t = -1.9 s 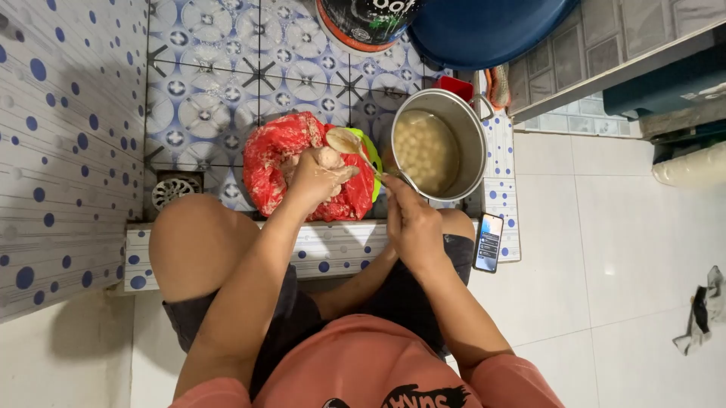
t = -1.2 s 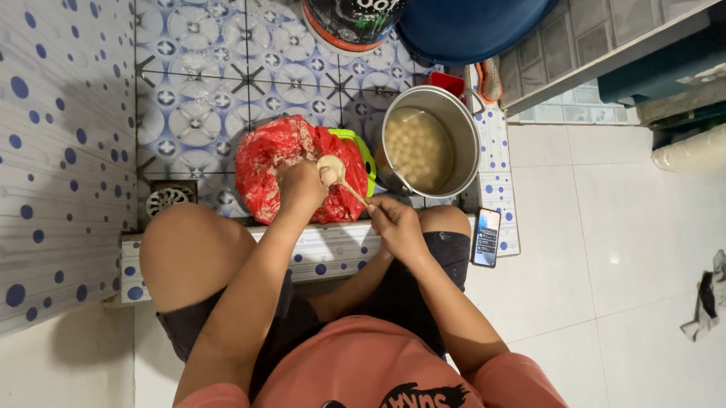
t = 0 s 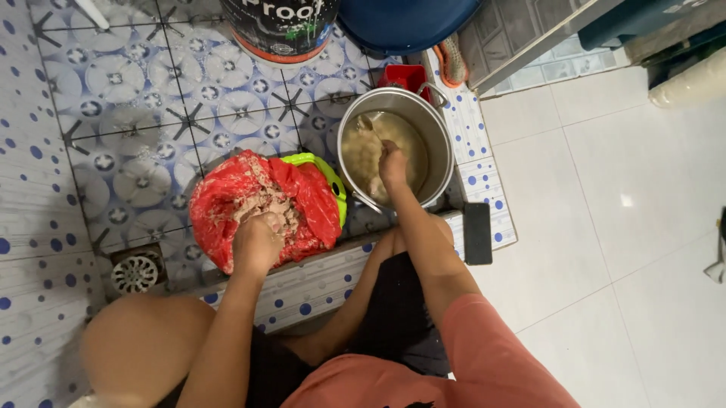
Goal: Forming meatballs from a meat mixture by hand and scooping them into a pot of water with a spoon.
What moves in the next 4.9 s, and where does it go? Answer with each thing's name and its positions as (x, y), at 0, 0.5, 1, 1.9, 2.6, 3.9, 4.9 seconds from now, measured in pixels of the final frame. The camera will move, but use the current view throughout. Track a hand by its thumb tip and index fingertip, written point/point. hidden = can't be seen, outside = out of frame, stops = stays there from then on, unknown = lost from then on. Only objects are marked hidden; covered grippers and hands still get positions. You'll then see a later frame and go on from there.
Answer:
metal spoon: (372, 131) (400, 153) (417, 163) (410, 161) stops
left hand: (276, 234)/(278, 232) (266, 221)/(261, 217) (289, 233)/(288, 226) (309, 238)/(307, 228) (309, 231)/(303, 220) (299, 243)/(287, 228) (303, 237)/(301, 218)
right hand: (389, 145)/(384, 140) (409, 181)/(408, 174) (425, 193)/(421, 185) (420, 191)/(415, 182) stops

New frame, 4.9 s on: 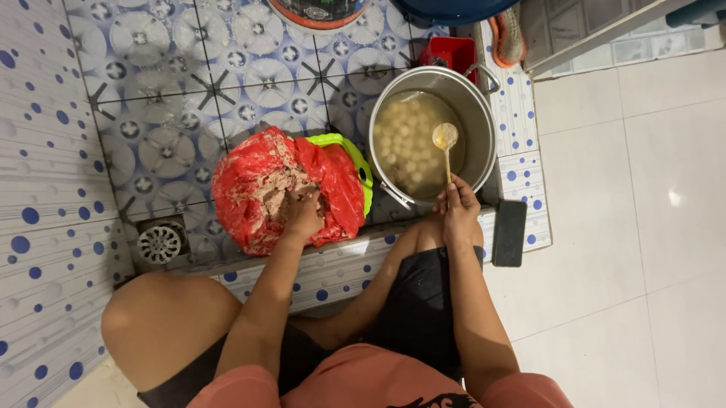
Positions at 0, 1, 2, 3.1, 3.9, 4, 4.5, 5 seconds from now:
metal spoon: (447, 150) (443, 150) (336, 205) (344, 204) (343, 206) (342, 206) (360, 197) (387, 194)
lump of pink meat paste: (298, 201) (300, 199) (292, 209) (286, 202) (259, 197) (255, 202) (230, 212) (231, 221)
left hand: (322, 220)/(322, 199) (332, 217)/(326, 218) (316, 226)/(317, 211) (302, 219)/(295, 202) (282, 185)/(279, 194) (274, 190)/(272, 197) (258, 191)/(229, 191) (234, 191)/(240, 193)
right hand: (452, 184)/(448, 174) (450, 184)/(446, 174) (364, 228)/(354, 215) (369, 226)/(359, 211) (363, 222)/(352, 213) (365, 223)/(353, 212) (381, 219)/(376, 212) (404, 222)/(400, 210)

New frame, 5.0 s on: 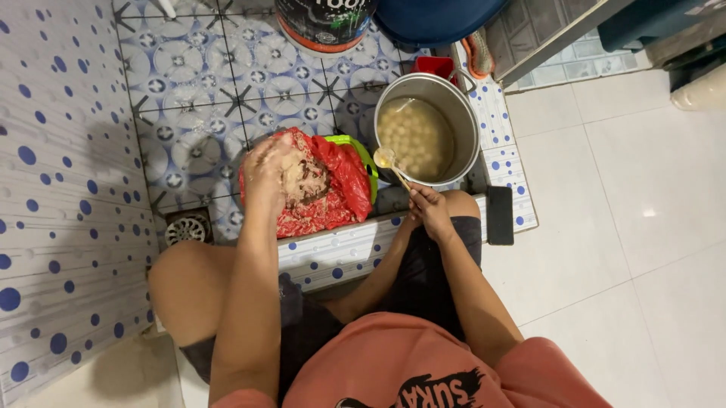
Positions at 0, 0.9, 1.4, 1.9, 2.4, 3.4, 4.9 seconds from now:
pale pink meatball: hidden hidden (284, 156) (293, 156) (289, 156) (293, 159) (312, 162)
lump of pink meat paste: (278, 164) (285, 164) (296, 169) (300, 167) (302, 170) (306, 173) (317, 173)
left hand: (283, 137)/(286, 142) (299, 139)/(303, 157) (313, 156)/(296, 169) (324, 155)/(315, 150) (321, 158)/(304, 171) (333, 162)/(309, 175) (351, 170)/(337, 154)

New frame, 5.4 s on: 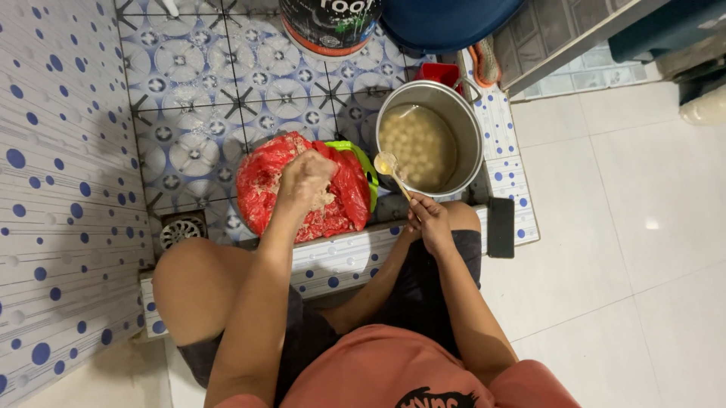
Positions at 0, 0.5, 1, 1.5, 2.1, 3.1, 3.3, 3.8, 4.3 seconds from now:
metal spoon: (394, 175) (368, 156) (335, 159) (339, 172) (421, 163) (436, 153) (444, 134) (434, 141) (430, 143)
pale pink meatball: (314, 167) (312, 168) (310, 166) (324, 170) (410, 152) hidden hidden hidden hidden
lump of pink meat paste: (314, 178) (317, 183) (313, 185) (314, 185) (314, 186) (300, 188) (301, 187) (305, 192) (305, 197)
left hand: (339, 167)/(329, 173) (351, 176)/(336, 165) (349, 169)/(332, 179) (334, 183)/(331, 178) (329, 191)/(327, 185) (313, 191)/(303, 186) (315, 199)/(310, 196) (327, 204)/(320, 205) (327, 215)/(316, 208)
right hand: (412, 201)/(406, 192) (400, 194)/(393, 180) (374, 194)/(358, 179) (368, 201)/(357, 190) (438, 186)/(433, 179) (449, 161)/(446, 159) (454, 156)/(450, 148) (446, 168)/(441, 162) (443, 168)/(438, 163)

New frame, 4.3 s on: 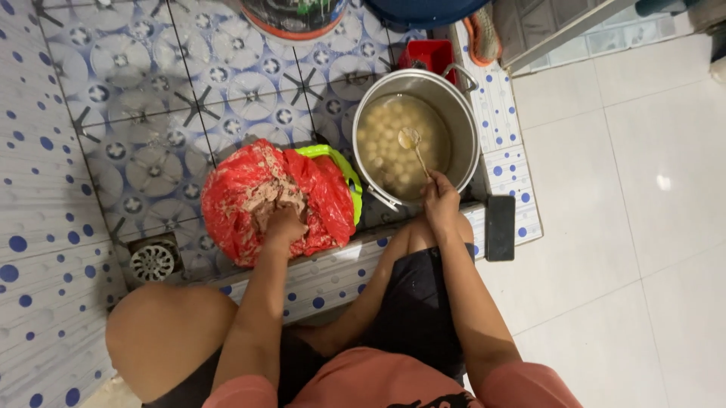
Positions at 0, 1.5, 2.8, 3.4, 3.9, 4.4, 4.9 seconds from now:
metal spoon: (416, 150) (419, 153) (414, 149) (392, 160) (411, 152) (425, 151) (424, 151)
lump of pink meat paste: (281, 213) (240, 241) hidden (209, 263) (220, 248) (234, 243) (249, 244)
left hand: (307, 232)/(295, 223) (224, 214)/(251, 210) unknown
right hand: (431, 178)/(425, 172) (434, 180)/(428, 171) (429, 178)/(422, 167) (412, 188)/(406, 178) (426, 184)/(422, 174) (436, 184)/(432, 173) (437, 185)/(433, 173)

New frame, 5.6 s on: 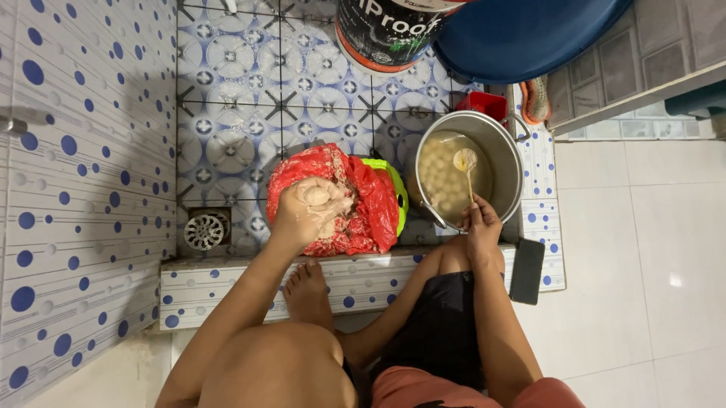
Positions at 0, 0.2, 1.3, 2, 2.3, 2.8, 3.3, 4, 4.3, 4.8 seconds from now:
metal spoon: (467, 172) (467, 172) (469, 169) (370, 187) (356, 192) (351, 210) (414, 195) (472, 196) (455, 177) (451, 179)
pale pink meatball: (314, 195) (310, 195) (317, 194) (327, 197) (324, 198) (331, 208) (403, 179) hidden hidden hidden
lump of pink meat paste: (321, 207) (319, 211) (319, 205) (334, 217) (332, 219) (321, 221) stops
left hand: (348, 202)/(339, 192) (350, 200)/(325, 211) (336, 194)/(335, 197) (367, 210)/(347, 210) (367, 208)/(339, 215) (342, 216)/(338, 211) (335, 221)/(330, 221) (331, 219)/(320, 223) stops
right hand: (475, 202)/(472, 193) (476, 202)/(472, 193) (477, 203)/(473, 193) (409, 233)/(395, 215) (399, 236)/(384, 220) (380, 244)/(368, 229) (440, 222)/(434, 231) (491, 215)/(490, 216) (472, 191)/(467, 189) (471, 191)/(465, 188)

